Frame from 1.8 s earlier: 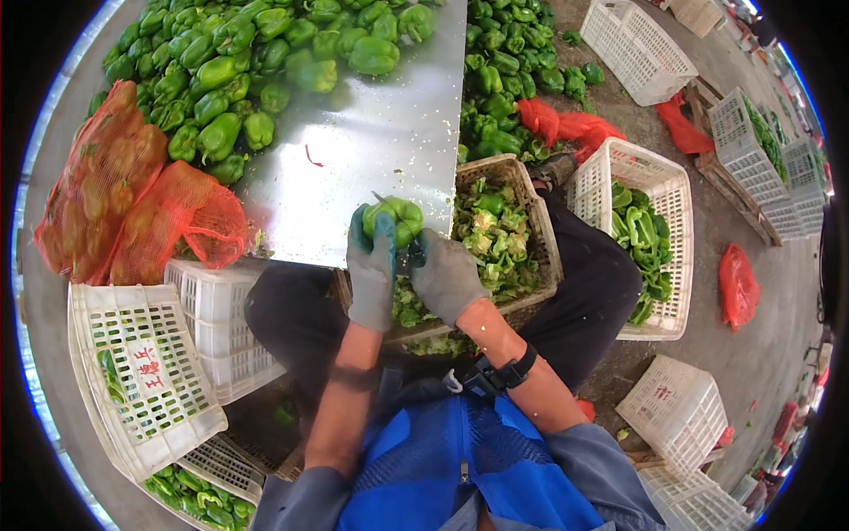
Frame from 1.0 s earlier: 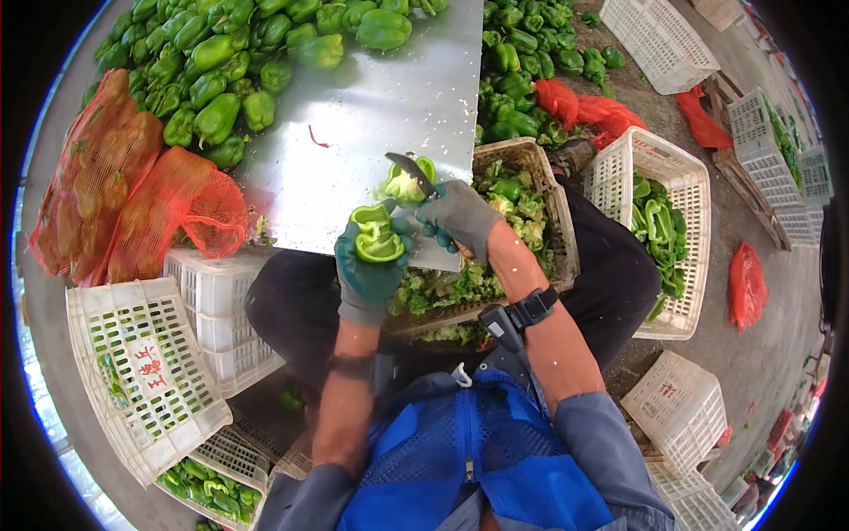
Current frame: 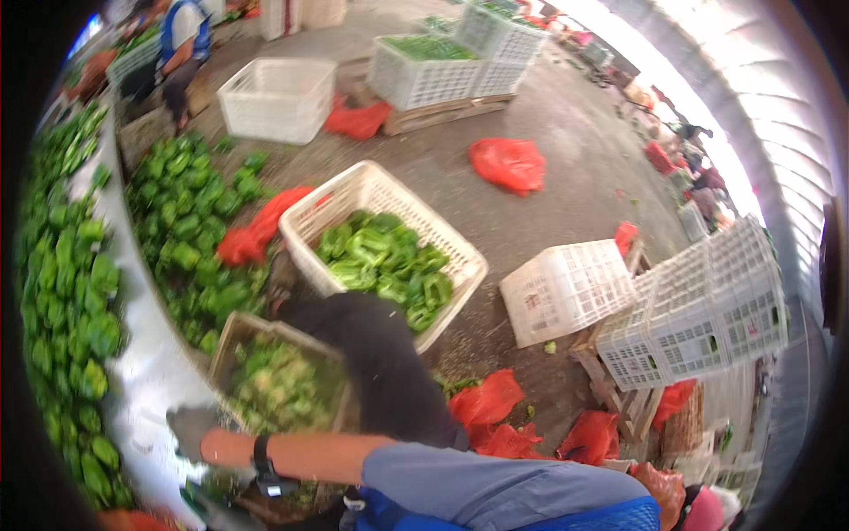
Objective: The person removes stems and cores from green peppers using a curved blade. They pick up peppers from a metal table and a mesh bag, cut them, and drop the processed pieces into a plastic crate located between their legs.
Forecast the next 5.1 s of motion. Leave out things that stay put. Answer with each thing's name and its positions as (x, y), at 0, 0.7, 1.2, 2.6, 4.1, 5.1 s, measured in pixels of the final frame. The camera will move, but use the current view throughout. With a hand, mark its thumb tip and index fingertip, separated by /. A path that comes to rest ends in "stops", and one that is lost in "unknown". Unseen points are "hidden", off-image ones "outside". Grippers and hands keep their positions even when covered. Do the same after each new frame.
curved knife: hidden hidden hidden (297, 391) (301, 467) (226, 370)
green bell pepper: hidden hidden hidden (294, 461) (278, 453) (236, 407)
left hand: (191, 483)/(180, 478) (285, 261)/(254, 221) (300, 395)/(276, 370) (254, 465)/(281, 433) (285, 458)/(265, 441) (247, 497)/(242, 481)
right hand: (187, 442)/(178, 416) (256, 404)/(260, 382) (295, 412)/(293, 387) (311, 426)/(299, 423) (326, 480)/(313, 465) (243, 409)/(246, 398)

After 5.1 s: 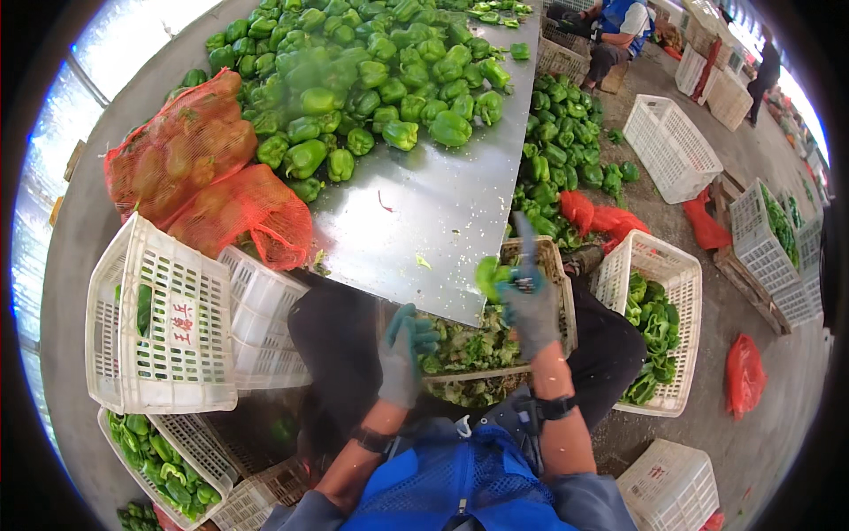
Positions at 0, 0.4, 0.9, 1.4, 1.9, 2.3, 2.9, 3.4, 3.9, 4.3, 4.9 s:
curved knife: (525, 252) (688, 301) (634, 181) (551, 108) (496, 91) (490, 60) (466, 53) (461, 68) (458, 90) (443, 110) (467, 116)
green bell pepper: (401, 134) (401, 134) (401, 134) (401, 134) (401, 134) (401, 134) (401, 134) (401, 134) (400, 179) (390, 207) (385, 229)
large green bell pepper: (450, 129) (450, 129) (450, 129) (450, 129) (450, 129) (450, 129) (450, 129) (450, 129) (440, 179) (430, 215) (434, 241)
green bell pepper: hidden hidden hidden hidden (377, 102) (414, 103) (414, 103) (414, 103) (387, 156) (368, 200) (359, 235)
bunch of green peppers: (418, 77) (418, 77) (418, 77) (418, 77) (418, 77) (438, 87) (434, 93) (432, 111) (425, 136) (411, 161) (403, 180)
left hand: (407, 318)/(412, 308) (382, 308)/(388, 289) (366, 187)/(367, 175) (344, 77)/(333, 55) (359, 116)/(351, 91) (379, 65)/(375, 46) (400, 65)/(403, 42) (395, 73)/(397, 55) (407, 102)/(415, 83) (394, 131)/(400, 111) (357, 130)/(357, 103)
right hand: (503, 282)/(509, 281) (673, 317)/(682, 319) (642, 209)/(645, 196) (546, 108)/(553, 107) (506, 101)/(513, 100) (486, 73)/(490, 80) (466, 62)/(473, 67) (453, 85)/(457, 86) (444, 106)/(450, 99) (429, 132)/(438, 124) (455, 123)/(455, 125)

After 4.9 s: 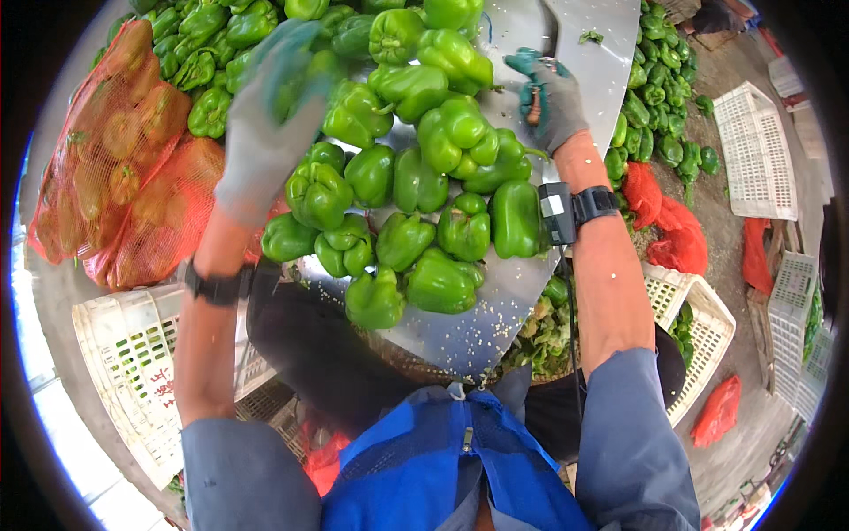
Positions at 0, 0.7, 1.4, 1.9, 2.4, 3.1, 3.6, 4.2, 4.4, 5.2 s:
curved knife: (547, 53) (601, 142) (554, 304) (482, 363) (477, 355) (459, 347) (471, 342) (475, 339) (493, 347) (572, 377)
green bell pepper: (375, 300) (378, 299) (416, 363) (451, 366) (456, 354) (441, 361) (453, 353) (449, 337) (454, 327) (547, 412)
green pepper half: hidden hidden hidden hidden hidden hidden (408, 339) (405, 366) (392, 350) (677, 477)
left hand: (329, 88)/(326, 35) (357, 289)/(328, 268) (424, 354)/(384, 323) (448, 366)/(420, 323) (454, 358)/(424, 318) (446, 353)/(430, 317) (391, 346)/(413, 318) (376, 364)/(414, 343) (364, 345)/(385, 322) (557, 486)/(575, 417)
right hand: (523, 61)/(521, 59) (570, 174)/(577, 180) (523, 332)/(529, 323) (473, 382)/(483, 372) (475, 372)/(487, 357) (451, 364)/(468, 347) (459, 367)/(466, 367) (448, 348)/(481, 330) (458, 334)/(477, 315) (520, 406)/(538, 384)

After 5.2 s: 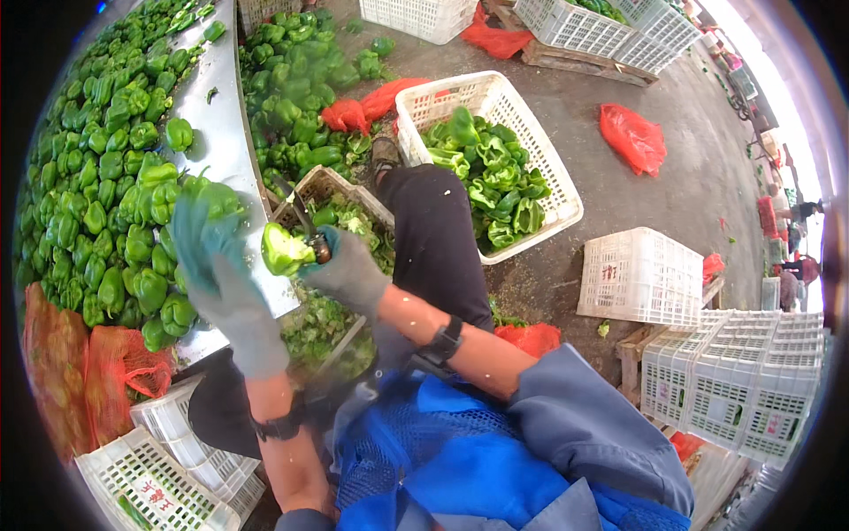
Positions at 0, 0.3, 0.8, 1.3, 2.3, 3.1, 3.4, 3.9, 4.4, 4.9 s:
curved knife: (305, 223) (303, 302) (294, 275) (303, 259) (290, 336) (279, 219) (490, 86) (338, 276) (289, 318) (260, 299)
green bell pepper: (285, 250) (295, 322) (285, 312) (298, 314) (285, 308) (274, 269) (469, 127) hidden hidden hidden
large green bell pepper: (219, 210) (219, 210) (219, 210) (219, 210) (219, 210) (209, 268) (216, 258) (238, 310) stops
left hand: (213, 235)/(193, 204) (241, 316)/(293, 297) (278, 325)/(261, 298) (306, 318)/(278, 295) (270, 328)/(281, 299) (213, 275)/(186, 264) (235, 253)/(197, 257) (236, 321)/(221, 310) (245, 320)/(230, 308) (246, 324)/(230, 307)
right hand: (296, 276)/(305, 256) (332, 317)/(303, 286) (303, 317)/(305, 287) (309, 309)/(306, 286) (313, 341)/(297, 315) (276, 269)/(285, 258) (468, 126)/(482, 123) (330, 285)/(330, 268) (296, 329)/(291, 313) (290, 314)/(291, 308)

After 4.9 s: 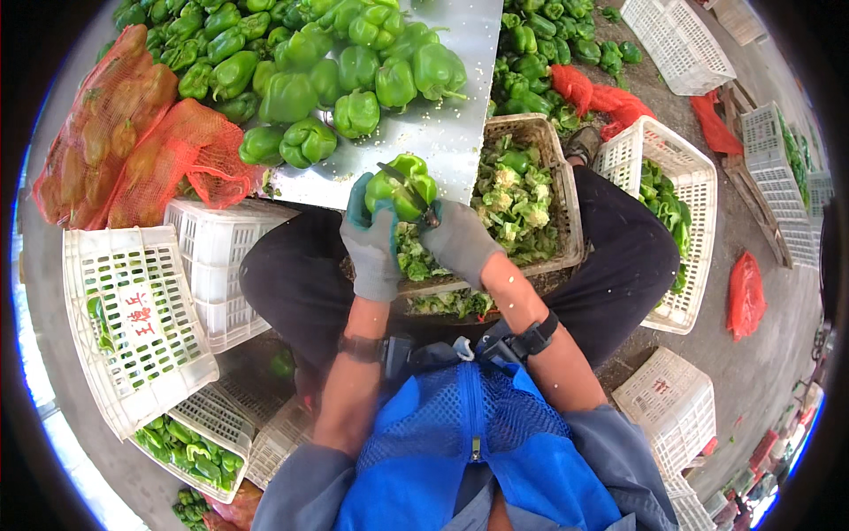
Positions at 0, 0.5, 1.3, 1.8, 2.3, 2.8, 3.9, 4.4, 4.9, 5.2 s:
curved knife: (409, 190) (430, 168) (455, 163) (488, 161) (519, 160) (488, 263) (496, 201) (568, 198) (468, 250) (490, 160)
large green bell pepper: (401, 187) (406, 147) (401, 145) (449, 165) (496, 187) (461, 246) (454, 239) (434, 248) (433, 227) (451, 202)
green pepper half: hidden (362, 226) (351, 182) (330, 207) (731, 214) hidden hidden hidden hidden hidden
left hand: (385, 206)/(375, 176) (333, 218)/(376, 180) (343, 191)/(317, 172) (315, 204)/(297, 181) (604, 102)/(562, 40) (422, 216)/(462, 212) (445, 236)/(451, 193) (409, 234)/(437, 188) (439, 243)/(421, 193) (323, 191)/(297, 171)
right hand: (432, 226)/(434, 220) (430, 174)/(444, 170) (428, 190)/(452, 174) (378, 180)/(387, 159) (486, 199)/(489, 192) (479, 293)/(470, 235) (471, 243)/(485, 223) (539, 213)/(529, 214) (449, 261)/(454, 235) (467, 197)/(470, 193)

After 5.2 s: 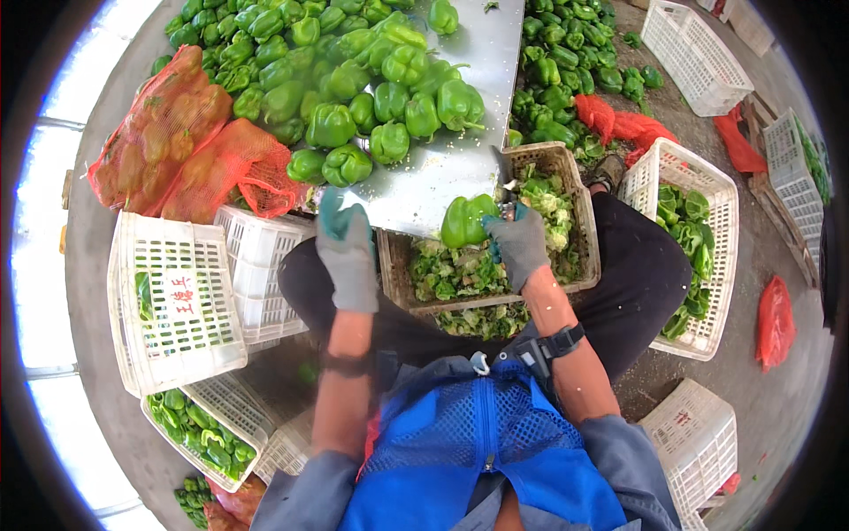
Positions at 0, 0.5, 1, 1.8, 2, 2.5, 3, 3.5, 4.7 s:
curved knife: (504, 183) (695, 158) (700, 196) (458, 217) (463, 222) (442, 206) (436, 181) (420, 209) (499, 257)
large green bell pepper: (468, 220) (635, 177) hidden hidden hidden hidden hidden hidden hidden
green bell pepper: (346, 165) (351, 170) (429, 199) (436, 193) (436, 199) (437, 204) (439, 177) (418, 183) (418, 183)
green pepper half: hidden hidden hidden hidden hidden hidden (391, 223) (399, 235) (451, 246)
left hand: (357, 206)/(337, 188) (363, 168)/(335, 159) (424, 209)/(405, 191) (435, 202)/(410, 187) (440, 200)/(410, 190) (424, 208)/(425, 201) (361, 221)/(388, 200) (367, 235)/(395, 212) (442, 246)/(447, 221)
right hand: (483, 216)/(486, 213) (656, 197)/(660, 188) (674, 223)/(680, 217) (468, 229)/(470, 211) (463, 234)/(471, 220) (465, 240)/(473, 233) (448, 210)/(460, 207) (425, 241)/(442, 238) (491, 248)/(501, 239)

